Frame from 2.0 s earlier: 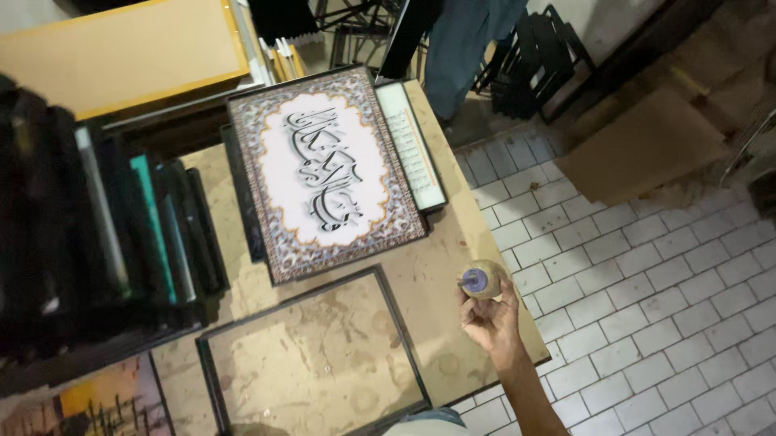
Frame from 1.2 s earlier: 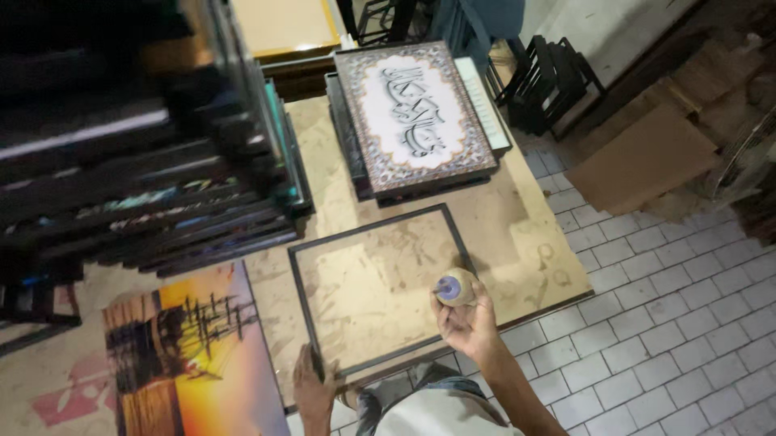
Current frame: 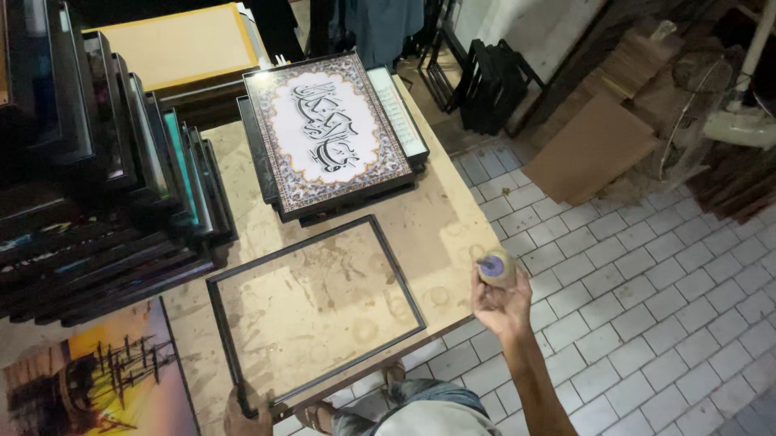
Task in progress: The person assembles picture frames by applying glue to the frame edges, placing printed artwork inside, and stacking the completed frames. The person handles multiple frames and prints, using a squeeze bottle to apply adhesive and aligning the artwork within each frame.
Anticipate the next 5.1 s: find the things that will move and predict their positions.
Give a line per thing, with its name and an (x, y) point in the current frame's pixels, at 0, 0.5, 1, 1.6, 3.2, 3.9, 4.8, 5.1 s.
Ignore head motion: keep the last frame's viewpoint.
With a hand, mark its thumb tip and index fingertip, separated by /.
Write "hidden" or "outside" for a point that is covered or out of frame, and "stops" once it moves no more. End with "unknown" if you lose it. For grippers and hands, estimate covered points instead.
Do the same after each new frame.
glue squeeze bottle with purple nozzle: (496, 269) (468, 265) (464, 275) (443, 275) hidden (396, 283) (432, 265) (445, 258)
empty black picture frame: (316, 311) (317, 311) (317, 310) (317, 310) (287, 297) (317, 316) (310, 315) (310, 315)
left hand: (267, 387)/(234, 376) (261, 373)/(226, 367) (270, 345)/(236, 334) (220, 277)/(211, 256) (246, 391)/(222, 404) (254, 409)/(230, 427) (230, 169)/(213, 165) (163, 87)/(186, 104)
right hand: (517, 265)/(489, 259) (489, 260)/(464, 254) (482, 268)/(458, 263) (462, 268)/(437, 265) (318, 265)/(312, 270) (413, 270)/(387, 278) (451, 260)/(427, 256) (463, 254)/(440, 250)

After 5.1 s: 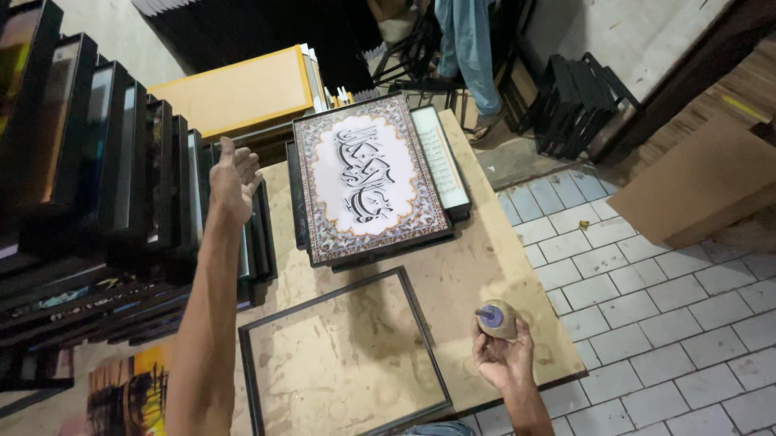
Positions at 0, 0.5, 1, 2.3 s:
glue squeeze bottle with purple nozzle: (497, 319) (501, 320) (515, 323) (505, 324)
left hand: (222, 142)/(247, 151) (188, 103)/(227, 119) (178, 81)/(211, 113) (284, 309)/(285, 295)
right hand: (519, 318)/(492, 308) (523, 316)/(496, 308) (537, 320)/(509, 311) (527, 322)/(500, 313)

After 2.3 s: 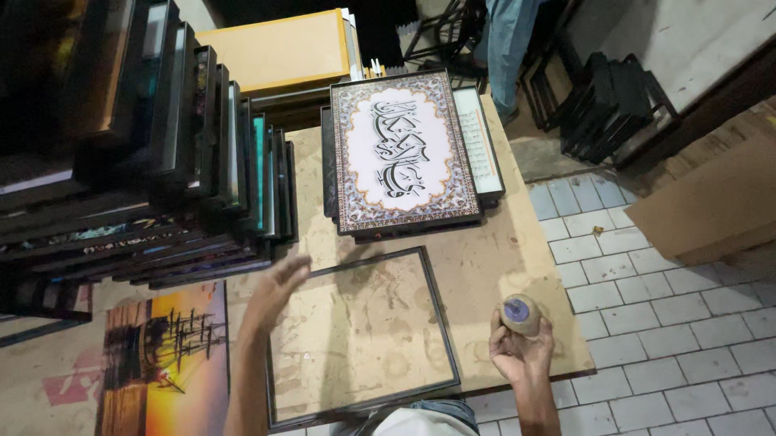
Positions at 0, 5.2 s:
glue squeeze bottle with purple nozzle: (520, 315) (411, 346)
right hand: (543, 315)/(516, 303) (441, 331)/(419, 323)

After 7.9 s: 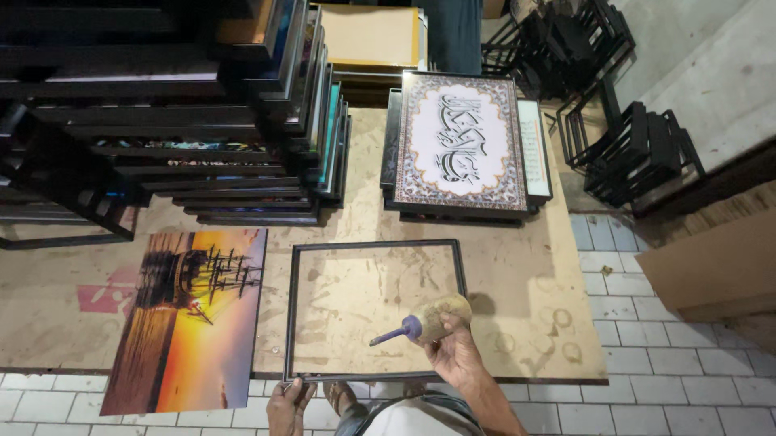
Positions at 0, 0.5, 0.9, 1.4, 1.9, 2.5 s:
glue squeeze bottle with purple nozzle: (438, 319) (404, 305) (360, 317) (350, 334) (350, 298) (329, 258)
left hand: (297, 373)/(299, 370) (318, 380)/(288, 368) (327, 378)/(305, 361) (333, 377)/(309, 359) (337, 385)/(313, 366) (337, 389)/(316, 373)
right hand: (444, 316)/(432, 312) (406, 318)/(406, 315) (362, 327)/(361, 316) (350, 347)/(347, 328) (349, 309)/(349, 290) (318, 266)/(322, 240)

